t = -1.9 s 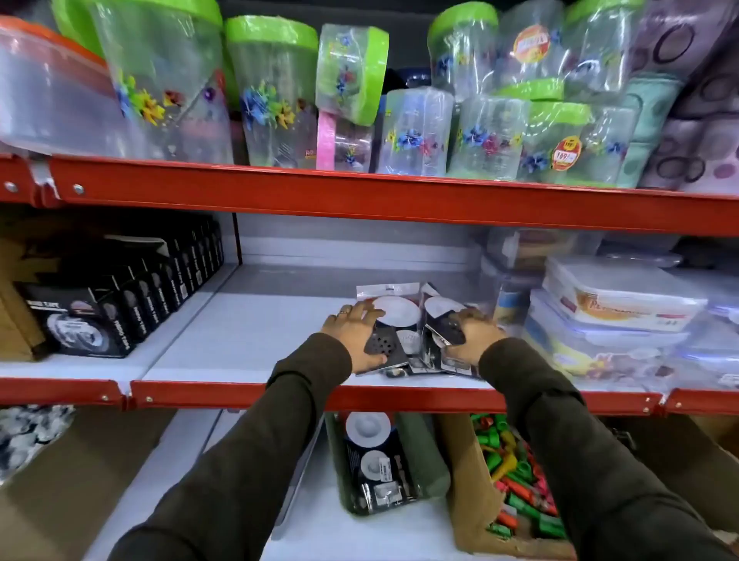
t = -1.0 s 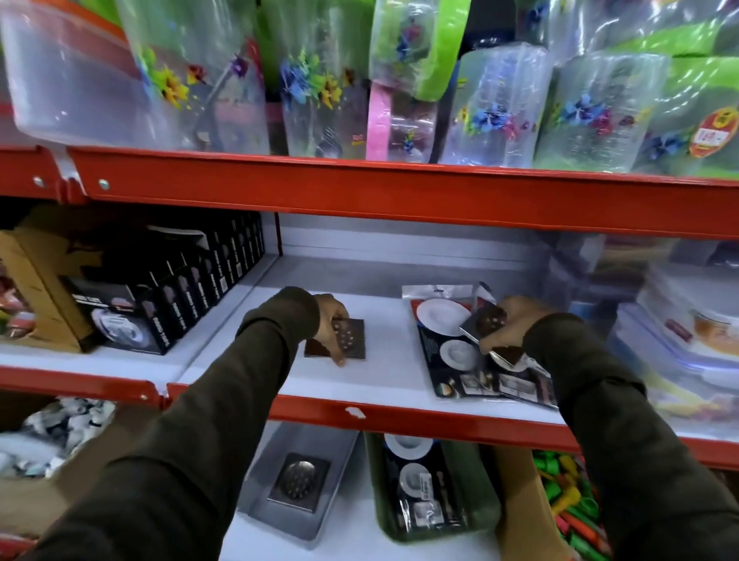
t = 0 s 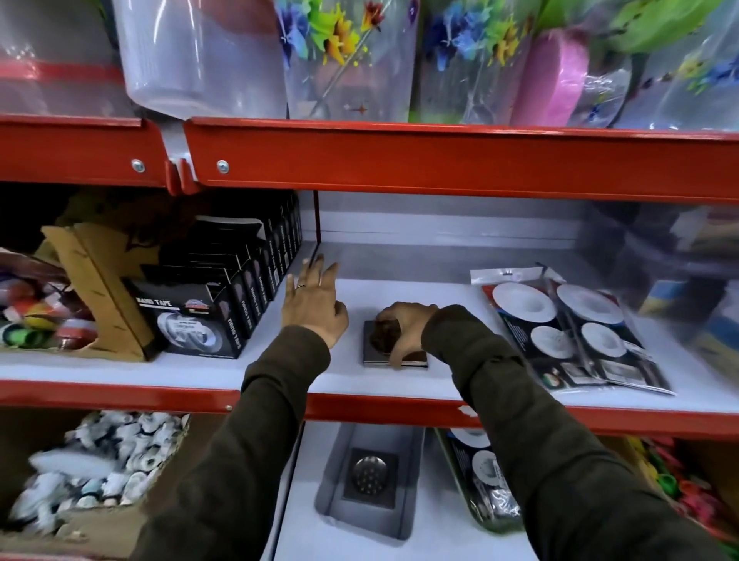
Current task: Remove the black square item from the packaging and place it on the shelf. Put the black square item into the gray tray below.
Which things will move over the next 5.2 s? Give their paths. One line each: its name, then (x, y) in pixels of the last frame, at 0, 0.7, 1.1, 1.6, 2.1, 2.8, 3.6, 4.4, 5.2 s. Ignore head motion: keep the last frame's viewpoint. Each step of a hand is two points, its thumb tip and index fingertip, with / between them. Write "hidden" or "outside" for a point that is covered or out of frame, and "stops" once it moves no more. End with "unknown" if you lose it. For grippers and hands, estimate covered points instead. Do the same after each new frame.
black square drain cover: (390, 338) (407, 345) (407, 345) (407, 345) (407, 345) (407, 345) (393, 342) (403, 516) (355, 480)
packet of white round items: (536, 327) (536, 327) (536, 327) (523, 319) hidden hidden hidden hidden hidden
packet of white round items: (600, 331) (600, 331) (600, 324) (570, 321) (581, 335) (594, 340) (586, 340) stops
left hand: (333, 302)/(331, 259) (400, 310)/(391, 274) (558, 332)/(541, 330) (579, 353)/(556, 350) (565, 368)/(549, 362) (567, 344)/(533, 318) (346, 360)/(338, 319) stops
right hand: (390, 366)/(381, 320) (465, 318)/(453, 300) (611, 333)/(621, 320) (612, 342)/(612, 317) (624, 380)/(639, 374) (622, 357)/(615, 338) (395, 375)/(400, 333) outside/(391, 496) (350, 472)/(370, 483)

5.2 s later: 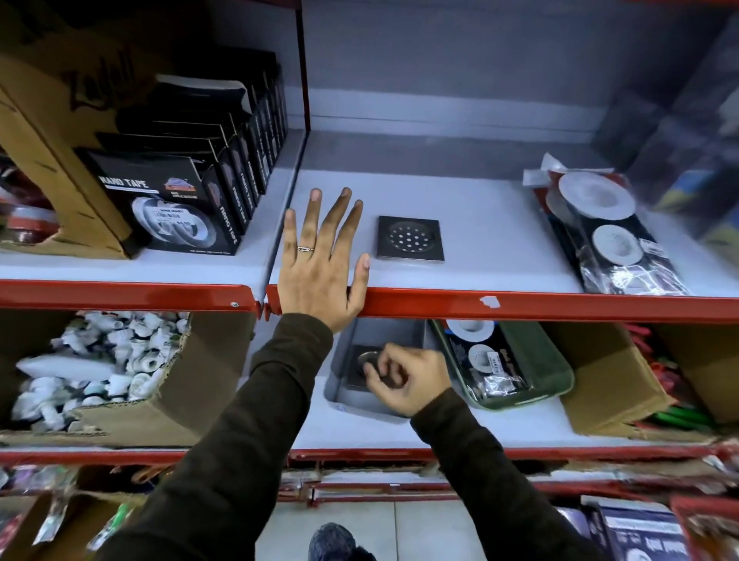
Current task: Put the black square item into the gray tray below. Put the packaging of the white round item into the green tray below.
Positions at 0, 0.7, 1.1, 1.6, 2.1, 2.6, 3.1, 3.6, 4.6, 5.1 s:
black square drain cover: (410, 238) (411, 235) (422, 328) (369, 361) (371, 372) (381, 376) stops
packet of white round items: hidden hidden hidden hidden hidden hidden hidden (595, 234) (628, 218) (570, 404)
packet of white round items: (610, 231) (610, 231) (610, 231) (610, 231) (610, 231) (610, 231) (668, 257) (547, 375) (615, 385) hidden
left hand: (363, 251)/(350, 200) (358, 252)/(347, 200) (358, 250)/(350, 200) (357, 252)/(350, 201) (358, 253)/(353, 208) (580, 276)/(560, 250) (643, 310)/(642, 306) (533, 424)/(526, 415) (626, 255)/(627, 256) (566, 498)/(571, 501)
right hand: (367, 362)/(387, 371) (410, 264)/(424, 238) (419, 385)/(420, 305) (363, 387)/(378, 346) (400, 362)/(395, 356) (688, 265)/(701, 236) (710, 312)/(693, 284) (602, 433)/(581, 409) (704, 266)/(715, 265) (654, 485)/(618, 462)

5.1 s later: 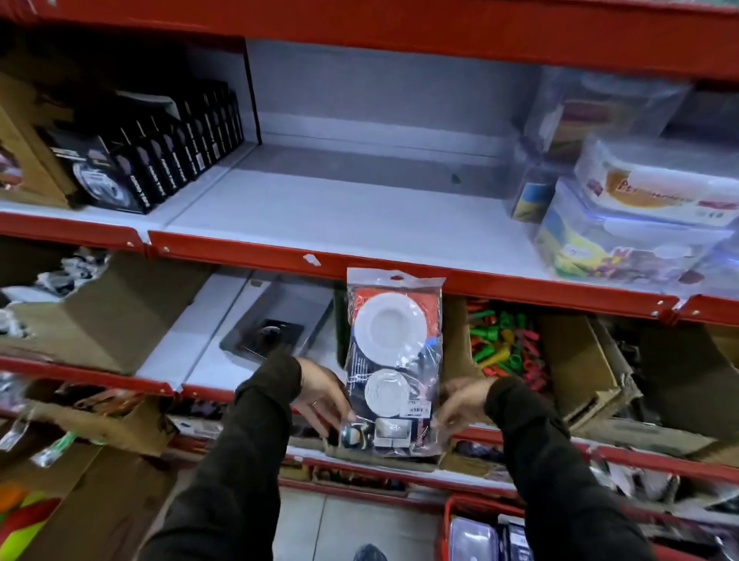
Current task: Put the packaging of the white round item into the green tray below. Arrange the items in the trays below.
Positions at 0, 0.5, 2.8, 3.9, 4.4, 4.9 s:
packet of white round items: (391, 362) (387, 373) (381, 337) stops
left hand: (345, 422)/(348, 424) (344, 421)/(343, 425) (261, 334)/(272, 315) (366, 344)/(347, 345) unknown
right hand: (437, 431)/(422, 414) (421, 421)/(417, 414) (265, 354)/(287, 315) (392, 350)/(411, 325) unknown

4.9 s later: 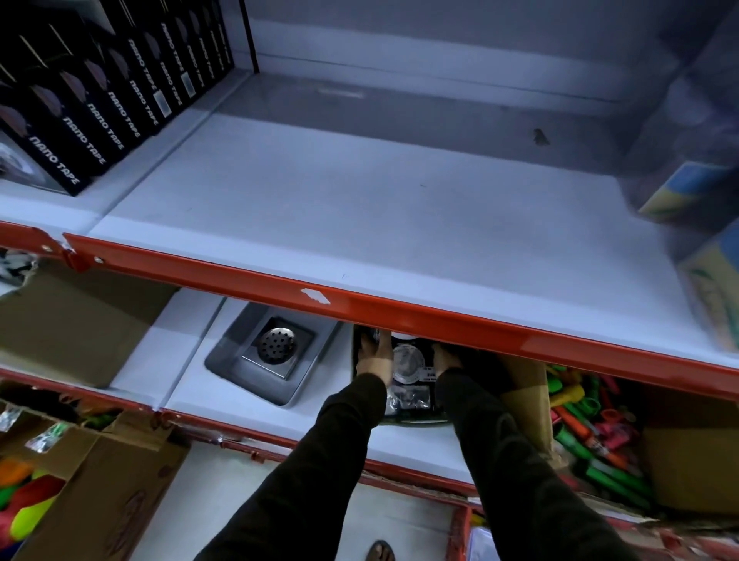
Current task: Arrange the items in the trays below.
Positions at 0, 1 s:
packet of white round items: (409, 365) (380, 380)
left hand: (388, 325)/(370, 324) (282, 471)/(291, 428)
right hand: (435, 340)/(440, 345) (323, 477)/(326, 438)

